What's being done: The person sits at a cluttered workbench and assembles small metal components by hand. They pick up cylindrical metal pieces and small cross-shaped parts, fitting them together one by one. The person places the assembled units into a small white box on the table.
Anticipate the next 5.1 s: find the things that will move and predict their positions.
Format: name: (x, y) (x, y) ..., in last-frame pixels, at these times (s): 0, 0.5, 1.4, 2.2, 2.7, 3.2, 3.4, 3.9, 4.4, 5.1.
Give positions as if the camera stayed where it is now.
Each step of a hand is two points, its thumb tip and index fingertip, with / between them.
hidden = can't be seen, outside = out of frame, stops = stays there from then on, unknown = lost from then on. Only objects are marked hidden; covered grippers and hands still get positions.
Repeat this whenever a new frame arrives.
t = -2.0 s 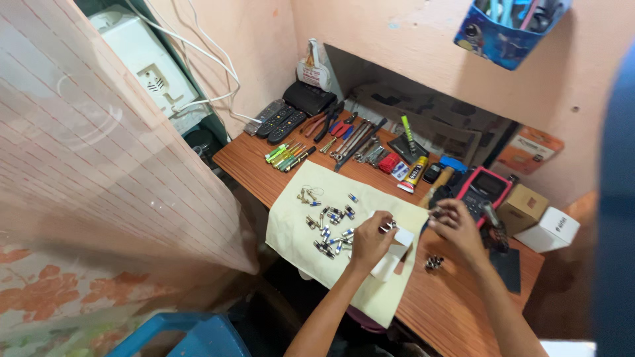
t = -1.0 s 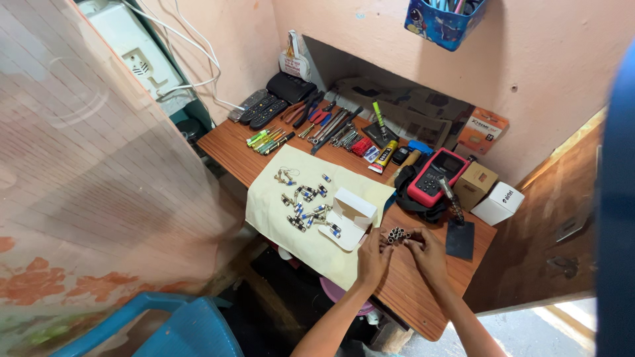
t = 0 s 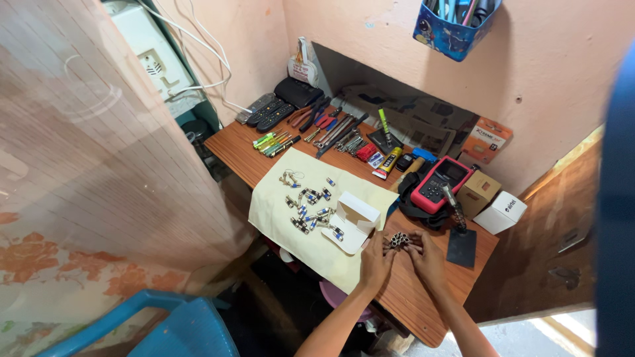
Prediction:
small metal connector: hidden hidden hidden (329, 205) (378, 249) (387, 244) (387, 244) hidden hidden hidden
small metal connector: hidden hidden hidden (353, 222) (416, 254) (406, 248) (404, 245) hidden hidden hidden
left hand: (394, 251)/(388, 232) (394, 251)/(388, 232) (320, 213)/(320, 212) (322, 210)/(325, 208) (381, 254)/(378, 247) (387, 248)/(382, 241) (386, 247)/(382, 239) (390, 249)/(386, 238) (393, 249)/(390, 233) (390, 250)/(391, 232)
right hand: (408, 245)/(412, 233) (409, 247)/(413, 233) (343, 226)/(344, 216) (351, 227)/(354, 220) (411, 257)/(417, 253) (404, 253)/(409, 245) (403, 250)/(414, 240) (401, 248)/(411, 232) (399, 249)/(403, 229) (397, 251)/(402, 225)

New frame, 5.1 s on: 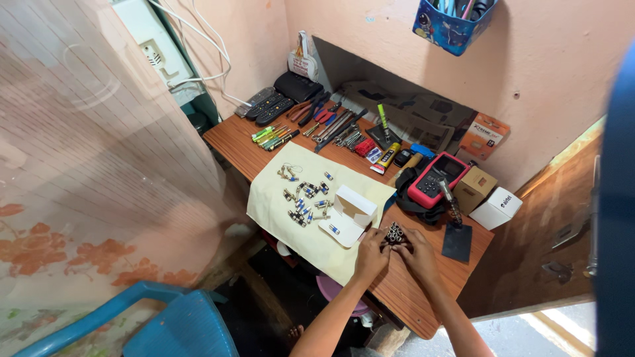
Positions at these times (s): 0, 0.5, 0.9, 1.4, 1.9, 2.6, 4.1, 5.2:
small metal connector: hidden hidden hidden hidden hidden (289, 212) (378, 235) hidden
small metal connector: hidden hidden hidden hidden hidden (302, 203) (400, 242) hidden
left hand: (388, 246)/(388, 228) (387, 246)/(387, 226) (386, 248)/(388, 228) (377, 246)/(379, 228) (288, 207)/(291, 198) (288, 214)/(289, 207) (376, 238)/(377, 230) (333, 217)/(335, 206)
right hand: (395, 247)/(399, 222) (395, 246)/(401, 222) (395, 247)/(404, 221) (393, 246)/(417, 221) (310, 218)/(309, 210) (301, 211)/(302, 204) (400, 246)/(404, 239) (369, 223)/(371, 212)

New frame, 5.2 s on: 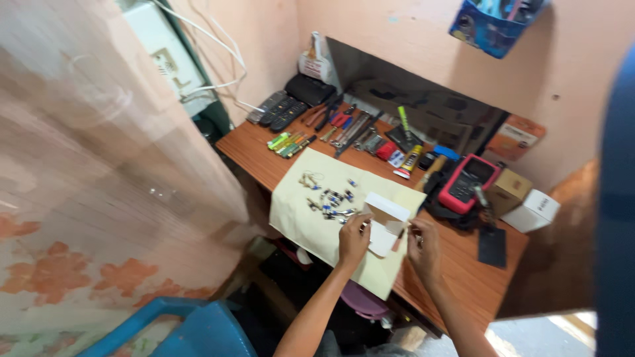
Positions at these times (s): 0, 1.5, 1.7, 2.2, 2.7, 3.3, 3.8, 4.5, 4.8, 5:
small metal connector: hidden (348, 208) (373, 231) (408, 233) (414, 235) hidden hidden hidden hidden hidden
small metal connector: hidden (382, 201) (432, 226) (441, 245) (432, 240) hidden hidden hidden hidden hidden
left hand: (368, 226)/(370, 215) (351, 214)/(350, 206) (378, 237)/(381, 228) (407, 236)/(409, 227) (409, 236)/(416, 228) (408, 237)/(413, 231) (409, 240)/(415, 231) (408, 241)/(416, 229) (399, 239)/(405, 225) (366, 220)/(369, 211)
right hand: (409, 231)/(411, 221) (382, 205)/(384, 195) (429, 231)/(432, 224) (441, 250)/(444, 244) (437, 243)/(435, 235) (436, 244)/(434, 234) (435, 245)/(432, 233) (435, 244)/(433, 230) (440, 245)/(438, 233) (403, 229)/(401, 217)

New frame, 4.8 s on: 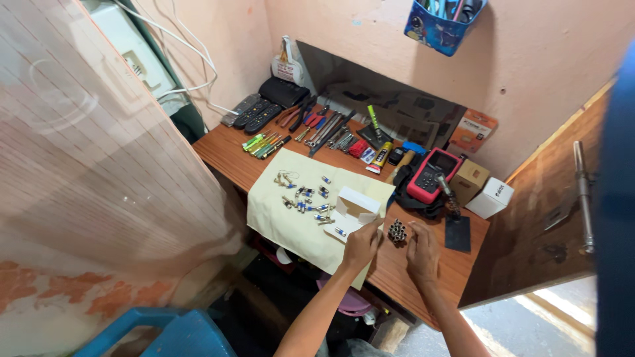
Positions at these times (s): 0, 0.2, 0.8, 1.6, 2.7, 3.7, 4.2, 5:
small metal connector: hidden hidden (301, 188) (345, 200) (387, 239) hidden hidden hidden
small metal connector: hidden hidden (309, 189) (389, 203) (406, 236) hidden hidden hidden
left hand: (375, 232)/(381, 219) (344, 216)/(346, 207) (302, 188)/(297, 189) (343, 206)/(346, 198) (391, 245)/(385, 238) (354, 224)/(351, 215) (283, 197)/(282, 191) (284, 207)/(284, 205)
right hand: (414, 236)/(412, 224) (379, 222)/(376, 210) (312, 187)/(312, 188) (385, 206)/(390, 203) (410, 240)/(411, 233) (399, 236)/(402, 227) (321, 194)/(317, 186) (306, 193)/(307, 184)

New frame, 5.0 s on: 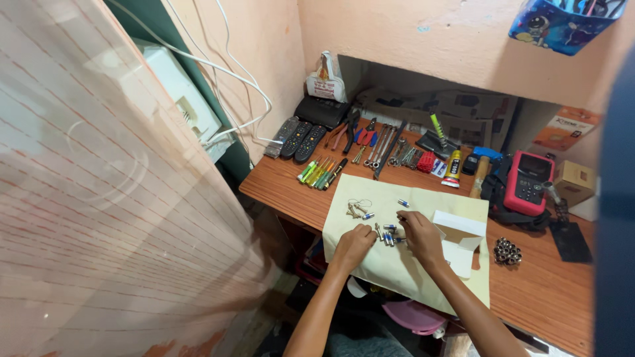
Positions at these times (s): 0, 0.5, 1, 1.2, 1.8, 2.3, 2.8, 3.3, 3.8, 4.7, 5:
cluster of metal connectors: (507, 252) (507, 252) (507, 252) (507, 252) (507, 252) (508, 264) stops
small metal connector: hidden (442, 258) (496, 272) (494, 264) (494, 260) hidden hidden hidden hidden hidden hidden
small metal connector: (401, 217) (510, 268) (528, 279) (525, 274) (521, 267) hidden hidden hidden hidden hidden hidden
left hand: (371, 240)/(372, 239) (445, 259)/(444, 253) (500, 278)/(499, 268) (494, 271)/(493, 263) (491, 265)/(491, 256) (494, 265)/(495, 255) (492, 263)/(489, 250) (502, 253)/(495, 232) (497, 250)/(491, 234) (506, 252)/(502, 235) (508, 253)/(503, 236)
right hand: (402, 224)/(400, 214) (510, 267)/(522, 262) (524, 282)/(536, 274) (523, 277)/(533, 268) (522, 272)/(530, 262) (521, 272)/(528, 261) (530, 274)/(539, 259) (496, 278)/(533, 251) (491, 275)/(526, 250) (491, 273)/(529, 243) (491, 273)/(526, 244)

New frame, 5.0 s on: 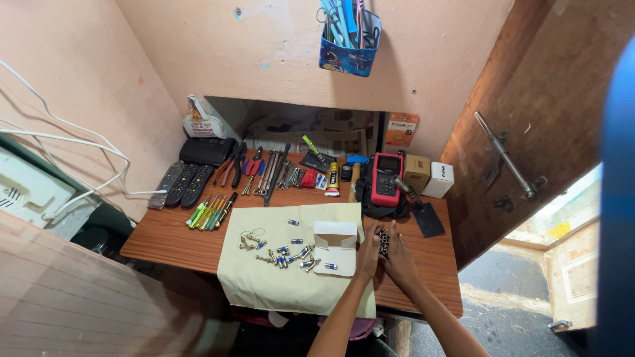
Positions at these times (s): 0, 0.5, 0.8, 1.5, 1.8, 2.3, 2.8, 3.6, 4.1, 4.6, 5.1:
small metal connector: hidden hidden hidden hidden hidden (383, 259) (383, 259) (383, 259) (386, 258) (397, 265) (386, 255)
right hand: (377, 256)/(395, 222) (378, 256)/(401, 229) (383, 258)/(393, 228) (379, 255)/(396, 225) (376, 257)/(401, 224) (392, 258)/(403, 237) (400, 255)/(403, 250) (390, 253)/(399, 251) (383, 260)/(393, 260) (392, 264)/(396, 261) (384, 255)/(389, 251)

